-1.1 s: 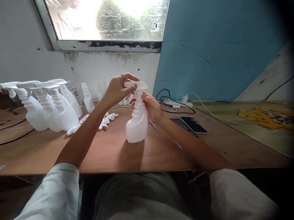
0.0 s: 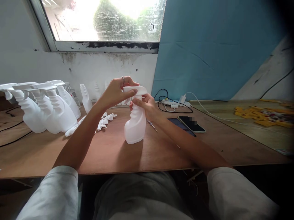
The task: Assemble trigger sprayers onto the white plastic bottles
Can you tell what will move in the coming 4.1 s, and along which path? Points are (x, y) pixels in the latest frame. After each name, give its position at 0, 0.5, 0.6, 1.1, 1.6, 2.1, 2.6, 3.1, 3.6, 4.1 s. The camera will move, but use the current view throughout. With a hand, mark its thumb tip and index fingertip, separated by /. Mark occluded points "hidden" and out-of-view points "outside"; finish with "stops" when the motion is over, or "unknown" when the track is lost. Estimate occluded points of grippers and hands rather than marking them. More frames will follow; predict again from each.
white plastic bottle with trigger sprayer: (136, 120) (136, 120) (136, 120) (135, 121) (131, 119) (83, 94) (82, 103) stops
left hand: (137, 92)/(135, 90) (137, 93)/(135, 91) (137, 93)/(134, 92) (136, 94)/(134, 92) (129, 89)/(131, 85) (86, 74)/(86, 68) (86, 86)/(86, 84) unknown
right hand: (137, 98)/(135, 96) (139, 97)/(134, 99) (138, 99)/(134, 98) (140, 98)/(135, 102) (133, 103)/(130, 100) (135, 128)/(132, 118) (134, 129)/(131, 120) (133, 130)/(130, 121) (133, 132)/(129, 123) (133, 132)/(129, 124)

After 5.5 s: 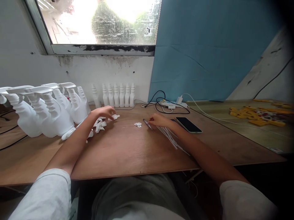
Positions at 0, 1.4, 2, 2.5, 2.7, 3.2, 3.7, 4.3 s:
white trigger sprayer head: (114, 117) (135, 141) (135, 141) (135, 142) (135, 142) (134, 140) stops
left hand: (114, 120)/(115, 117) (136, 144)/(135, 140) (136, 145)/(135, 135) (133, 145)/(132, 140) (133, 144)/(132, 140) (133, 142)/(131, 139) (134, 144)/(130, 138) (136, 145)/(136, 137)
right hand: (149, 123)/(151, 125) (134, 135)/(134, 137) (134, 138)/(134, 138) (134, 139)/(134, 140) (135, 139)/(134, 140) (134, 138)/(132, 138) (149, 118)/(153, 122) (164, 126)/(168, 128)

